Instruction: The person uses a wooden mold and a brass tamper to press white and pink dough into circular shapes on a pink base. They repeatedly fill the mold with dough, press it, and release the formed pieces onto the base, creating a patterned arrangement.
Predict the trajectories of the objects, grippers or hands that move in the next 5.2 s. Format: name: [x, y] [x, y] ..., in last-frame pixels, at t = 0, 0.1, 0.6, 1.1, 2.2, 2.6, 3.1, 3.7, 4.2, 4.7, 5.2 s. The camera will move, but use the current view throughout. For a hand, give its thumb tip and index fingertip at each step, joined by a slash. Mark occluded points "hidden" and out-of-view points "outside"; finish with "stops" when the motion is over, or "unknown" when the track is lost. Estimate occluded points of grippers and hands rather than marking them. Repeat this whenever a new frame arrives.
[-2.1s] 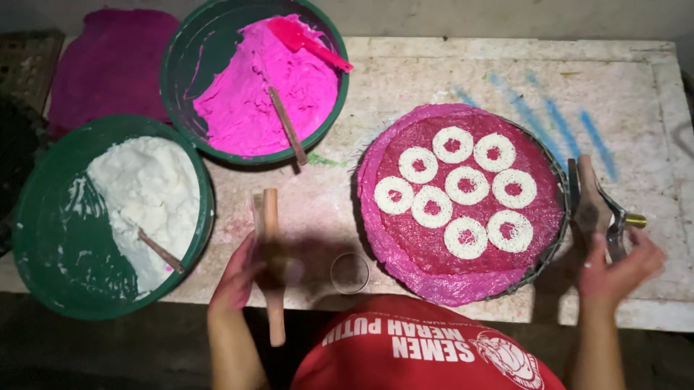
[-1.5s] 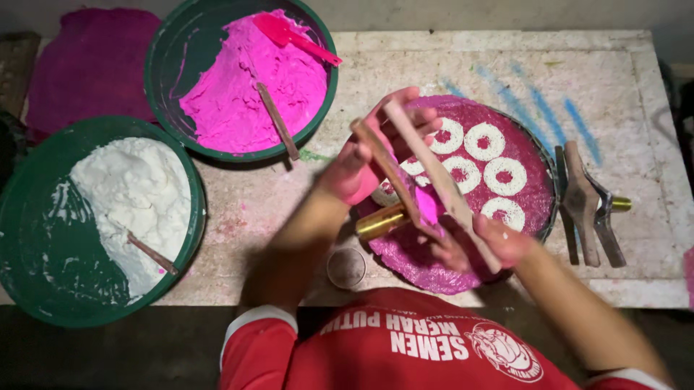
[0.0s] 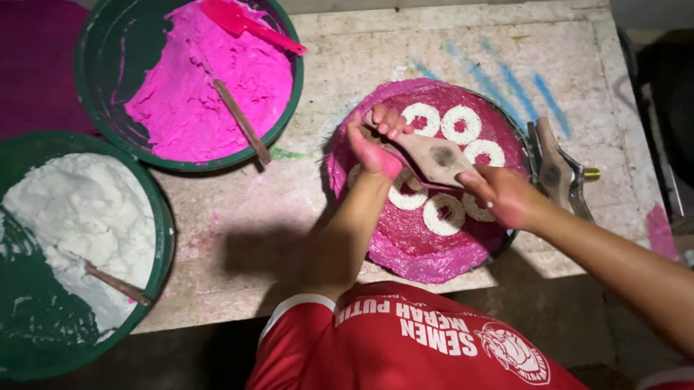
wooden dough press with brass nozzle and pink dough: [438, 160] [434, 161] [446, 169] [474, 182] [471, 138] [485, 127] [539, 124] [417, 300] outside [33, 284] [71, 147]
wooden spatula stick for pink dough: [239, 117] [239, 117] [239, 117] [239, 117] [239, 117] [239, 117] [239, 117] [239, 117] [239, 117] [239, 117] [263, 86]
left hand: [358, 109]/[374, 122] [357, 109]/[372, 123] [364, 110]/[384, 126] [406, 122]/[421, 139] [394, 74]/[413, 92] [410, 81]/[442, 87] [436, 153]/[469, 125] [379, 228]/[382, 171] [103, 333]/[108, 285] [40, 318]/[95, 284] [61, 169]/[53, 131]
right hand: [459, 177]/[469, 186] [457, 179]/[459, 182] [473, 186]/[464, 193] [497, 202]/[499, 209] [491, 155]/[497, 165] [513, 148]/[511, 166] [559, 151]/[544, 172] [485, 344]/[498, 278] outside [177, 159]/[155, 161] [248, 73]/[260, 53]

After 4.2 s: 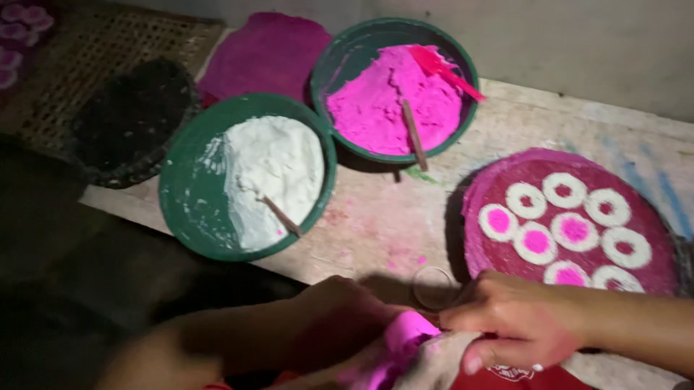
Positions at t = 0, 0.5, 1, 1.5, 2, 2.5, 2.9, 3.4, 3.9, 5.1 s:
wooden dough press with brass nozzle and pink dough: [418, 352] [298, 180] [329, 117] [319, 86] [354, 75] [363, 82] [382, 90] [359, 70] [370, 73] [369, 84]
wooden spatula stick for pink dough: [412, 132] [412, 132] [441, 129] [423, 109] [476, 128] [448, 120] [436, 131] [409, 133] [406, 148] [433, 129]
left hand: [299, 239]/[309, 210] [274, 208]/[305, 205] [321, 127]/[321, 106] [310, 79]/[303, 54] [353, 86]/[326, 34] [356, 97]/[342, 48] [370, 100]/[359, 55] [373, 98]/[328, 39] [380, 90]/[341, 44] [354, 81]/[354, 41]
right hand: [469, 378]/[473, 349] [440, 130]/[434, 125] [434, 116]/[448, 106] [432, 125]/[433, 115] [499, 149]/[484, 137] [464, 133]/[451, 120] [434, 136]/[415, 111] [420, 154]/[414, 127] [410, 161]/[406, 134] [439, 145]/[428, 122]

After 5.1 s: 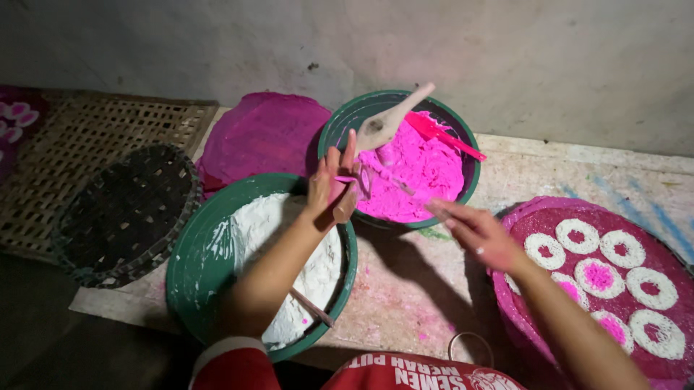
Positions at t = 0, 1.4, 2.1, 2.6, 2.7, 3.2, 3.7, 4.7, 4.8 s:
wooden dough press with brass nozzle and pink dough: [363, 163] [373, 159] [376, 170] [374, 168] [366, 168] [375, 173] [349, 166] [364, 168] [368, 168]
wooden spatula stick for pink dough: [434, 208] [428, 166] [414, 217] [412, 214] [412, 227] [411, 214] [433, 224] [415, 213] [410, 214]
left hand: [348, 161]/[346, 127] [385, 178]/[376, 164] [389, 192]/[379, 174] [389, 196]/[378, 177] [382, 194]/[372, 179] [388, 204]/[385, 202] [370, 186]/[333, 142] [366, 184]/[335, 140] [372, 189]/[341, 141]
right hand: [443, 225]/[429, 202] [439, 188]/[415, 158] [426, 215]/[415, 227] [427, 212]/[403, 233] [423, 219]/[412, 241] [423, 205]/[404, 230] [458, 233]/[446, 221] [422, 224]/[410, 209] [415, 222]/[404, 206]

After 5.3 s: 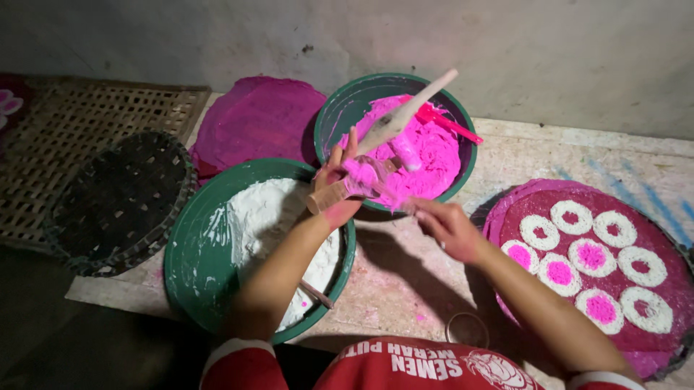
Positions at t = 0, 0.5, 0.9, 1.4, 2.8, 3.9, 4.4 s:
wooden dough press with brass nozzle and pink dough: [371, 163] [374, 173] [333, 182] [343, 174] [282, 198] [359, 200] [358, 203]
wooden spatula stick for pink dough: [412, 207] [455, 198] [490, 141] [475, 149] [422, 189] [460, 170] [518, 222]
left hand: [367, 171]/[349, 127] [378, 189]/[360, 139] [318, 218]/[326, 206] [327, 214]/[341, 197] [292, 234]/[294, 223] [378, 205]/[366, 173] [368, 234]/[369, 216]
right hand: [416, 219]/[402, 207] [439, 208]/[419, 182] [487, 159]/[469, 132] [482, 161]/[463, 139] [420, 195]/[417, 187] [422, 199]/[408, 195] [497, 243]/[460, 210]

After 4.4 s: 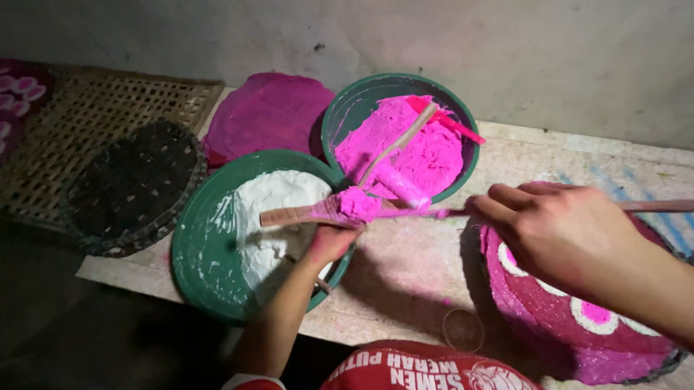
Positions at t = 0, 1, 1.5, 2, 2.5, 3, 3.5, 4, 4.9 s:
wooden dough press with brass nozzle and pink dough: [363, 195] [393, 214] [397, 196] [384, 172] [372, 161] [340, 171] [425, 263] [496, 320] outside
wooden spatula stick for pink dough: [520, 210] [485, 238] [497, 228] [435, 239] [431, 231] [447, 188] [398, 168] stops
round tray with pink liner and dough rings: [582, 282] [582, 282] [582, 282] [582, 282] [582, 282] [582, 282] [582, 282] [582, 282] [545, 287]
left hand: [372, 226]/[373, 208] [387, 224]/[381, 192] [388, 205]/[380, 175] [391, 184]/[366, 145] [376, 160]/[344, 131] [350, 206]/[353, 196] [438, 293]/[444, 263] [480, 348]/[495, 316] [460, 295]/[440, 271]
right hand: [500, 234]/[463, 201] [450, 250]/[442, 230] [458, 239]/[449, 216] [439, 250]/[429, 222] [433, 237]/[420, 212] [438, 166]/[433, 149] [514, 266]/[519, 206] [571, 373]/[600, 300] outside

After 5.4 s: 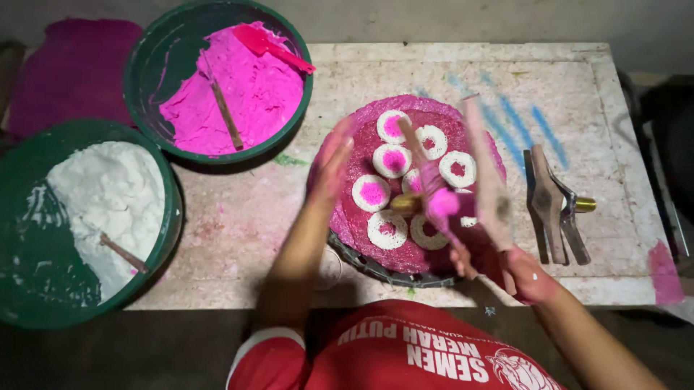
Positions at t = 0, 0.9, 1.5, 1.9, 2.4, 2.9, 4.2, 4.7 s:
wooden dough press with brass nozzle and pink dough: [466, 206] [422, 185] [412, 185] [480, 185] [471, 194] [510, 178] [490, 137] [473, 108]
round tray with pink liner and dough rings: [412, 191] [399, 166] stops
left hand: [348, 142]/[346, 118] [339, 128]/[353, 115] [332, 117]/[352, 108] [401, 118]/[418, 105] [404, 123]/[415, 120] [439, 101]/[454, 94] [430, 72]/[438, 73] [405, 41]/[416, 39]
right hand: [508, 252]/[458, 231] [463, 195]/[447, 224] [445, 201]/[429, 222] [523, 201]/[492, 231] [501, 215]/[488, 241] [545, 196]/[523, 235] [515, 139]/[506, 160] [502, 119]/[490, 150]

